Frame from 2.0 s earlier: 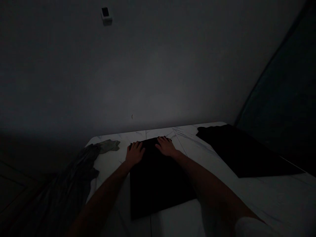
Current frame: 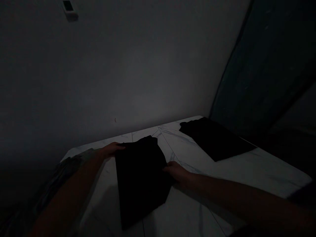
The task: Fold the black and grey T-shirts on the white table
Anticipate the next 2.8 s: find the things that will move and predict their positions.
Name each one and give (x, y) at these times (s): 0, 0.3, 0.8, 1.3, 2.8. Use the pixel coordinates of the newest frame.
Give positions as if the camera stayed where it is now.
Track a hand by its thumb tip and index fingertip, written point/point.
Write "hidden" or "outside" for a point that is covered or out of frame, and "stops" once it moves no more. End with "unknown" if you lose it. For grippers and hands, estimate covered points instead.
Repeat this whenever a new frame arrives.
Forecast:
black T-shirt: (142, 176) (139, 171) (191, 149) (212, 138) (214, 135)
left hand: (127, 149)/(125, 150) (129, 146)/(128, 144) (168, 115)/(169, 115) (190, 120)/(185, 123) (213, 156)/(212, 158)
right hand: (162, 170)/(162, 167) (166, 170)/(161, 162) (224, 141)/(212, 133) (242, 133)/(238, 132) (243, 143)/(240, 140)

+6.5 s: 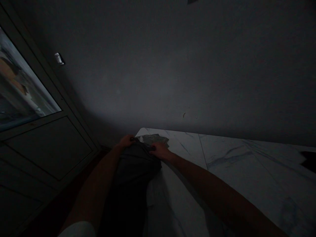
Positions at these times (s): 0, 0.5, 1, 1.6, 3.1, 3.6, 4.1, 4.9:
grey T-shirt: (131, 181) (123, 202) (135, 180) outside hidden hidden (263, 196) (215, 186)
left hand: (137, 141)/(135, 138) (107, 140)/(104, 138) unknown
right hand: (149, 151)/(151, 148) (161, 167)/(162, 160) (229, 124)/(220, 112) outside unknown

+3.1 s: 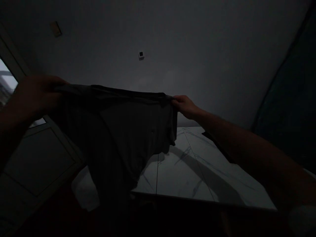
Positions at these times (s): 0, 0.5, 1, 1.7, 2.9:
grey T-shirt: (121, 138) (145, 110) (167, 141) (166, 156) (169, 160)
right hand: (170, 101)/(168, 105) (244, 12)/(243, 23) (205, 87)/(208, 87) (184, 121)/(186, 122) (231, 212)/(224, 201)

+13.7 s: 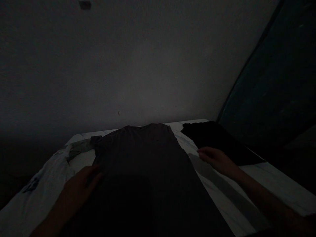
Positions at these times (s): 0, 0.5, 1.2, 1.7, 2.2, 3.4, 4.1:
grey T-shirt: (146, 178) (148, 165) (146, 160) (142, 159) (145, 162) (146, 166) (146, 168)
right hand: (199, 153)/(197, 153) (167, 131)/(167, 130) (160, 125)/(162, 126) (154, 123)/(155, 122) (169, 122)/(168, 122) (173, 122)/(176, 121) (175, 120)/(178, 120)

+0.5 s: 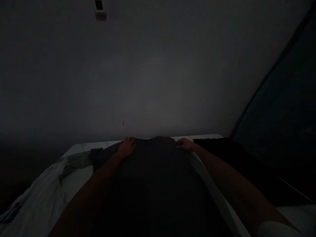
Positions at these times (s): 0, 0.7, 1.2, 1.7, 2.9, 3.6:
grey T-shirt: (153, 188) (151, 181) (147, 178) (150, 183) (151, 188) (150, 191)
left hand: (135, 144)/(134, 139) (131, 139)/(129, 139) (128, 138)/(127, 137) (149, 151)/(148, 144) unknown
right hand: (176, 146)/(176, 145) (168, 138)/(170, 140) (161, 135)/(162, 135) (178, 136)/(177, 136) (183, 137)/(186, 135) (185, 135)/(189, 134)

